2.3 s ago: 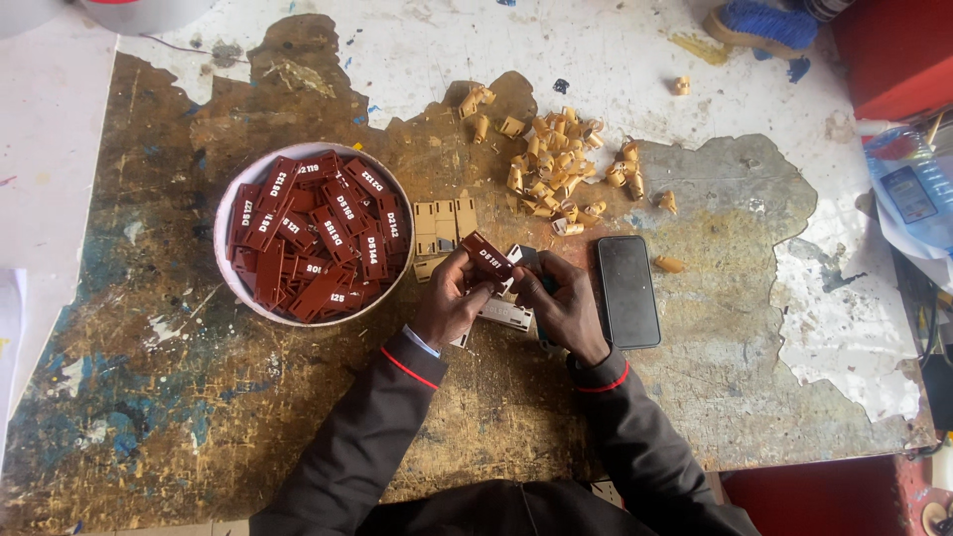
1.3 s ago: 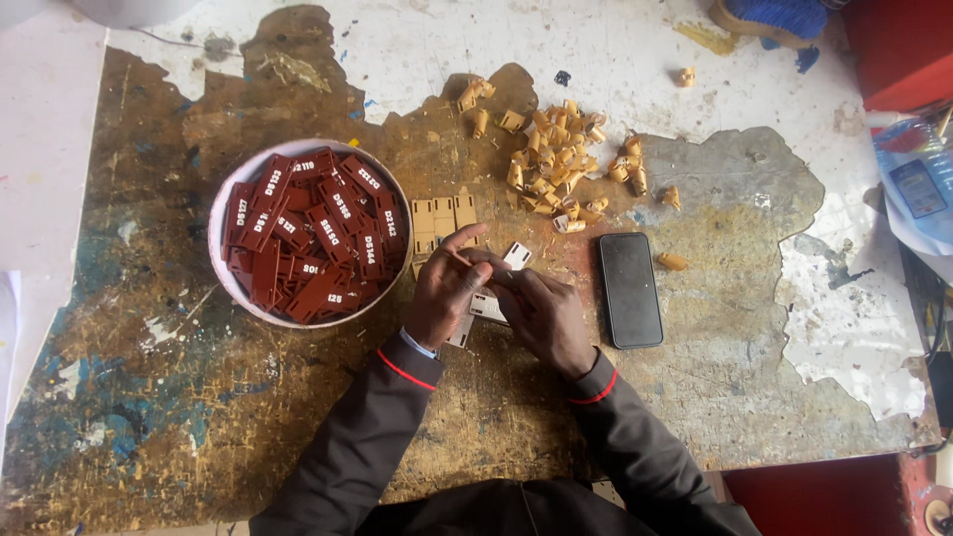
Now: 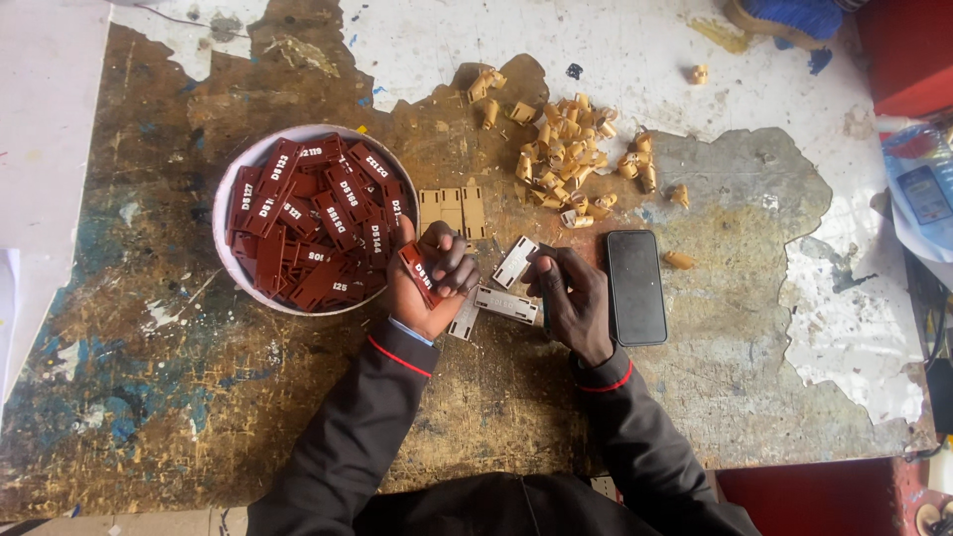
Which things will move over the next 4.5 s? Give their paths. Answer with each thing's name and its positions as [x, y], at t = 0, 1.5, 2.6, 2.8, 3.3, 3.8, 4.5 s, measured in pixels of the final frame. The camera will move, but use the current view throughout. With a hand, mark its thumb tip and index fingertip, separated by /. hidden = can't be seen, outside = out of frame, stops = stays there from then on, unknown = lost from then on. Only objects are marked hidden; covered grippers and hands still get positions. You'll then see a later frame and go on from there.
maroon tag marked DS 181: [421, 275] [348, 231] stops
green utility knife: [545, 305] [572, 296] [546, 302] [545, 301] [545, 304] hidden hidden
slotted brown tag with pale film: [515, 262] [516, 257] [512, 278] [510, 275] [488, 271] [494, 264] [482, 267]
left hand: [399, 217]/[443, 247] [528, 302]/[524, 265] [507, 300]/[526, 280] [503, 283]/[513, 283] [491, 268]/[488, 263] [498, 267]/[498, 240] [494, 260]/[500, 259]
right hand: [545, 259]/[528, 263] [611, 267]/[580, 267] [560, 265]/[543, 261] [561, 265]/[545, 261] [550, 265]/[539, 258] [525, 274]/[516, 263] [513, 278]/[506, 268]

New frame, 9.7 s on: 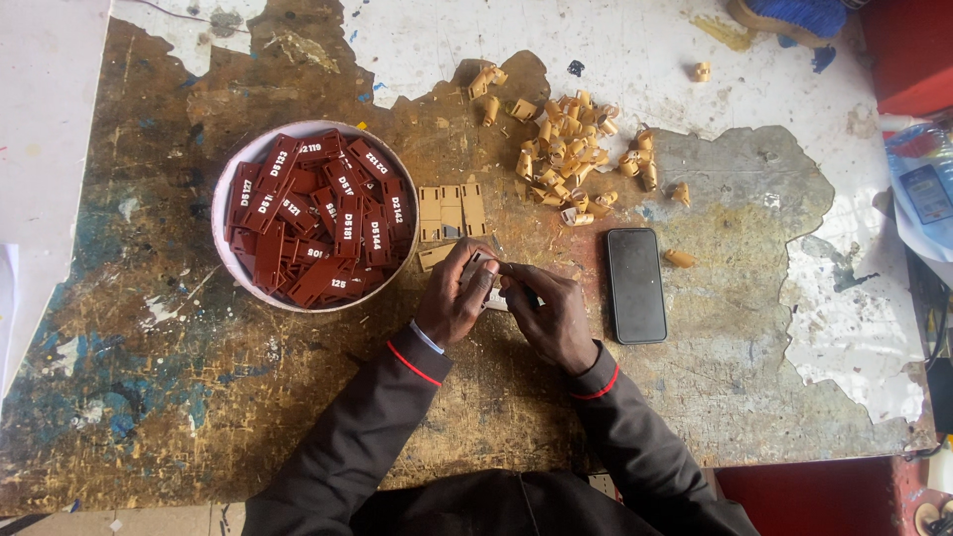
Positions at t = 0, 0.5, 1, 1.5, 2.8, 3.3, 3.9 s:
green utility knife: hidden [519, 284] [521, 288] [543, 323] [535, 313] [546, 312] [548, 313]
slotted brown tag with pale film: [476, 270] [478, 268] [478, 274] [487, 281] [494, 263] [514, 264] [517, 263]
left hand: [491, 261]/[495, 264] [494, 268]/[506, 245] [494, 274]/[502, 236] [494, 281]/[504, 248] [501, 268]/[502, 286] [509, 277]/[509, 291] [515, 294]/[511, 309]
right hand: [507, 281]/[495, 272] [506, 279]/[494, 274] [504, 283]/[491, 277] [518, 268]/[509, 272] [508, 278]/[506, 267] [529, 261]/[526, 275] [532, 254]/[530, 264]

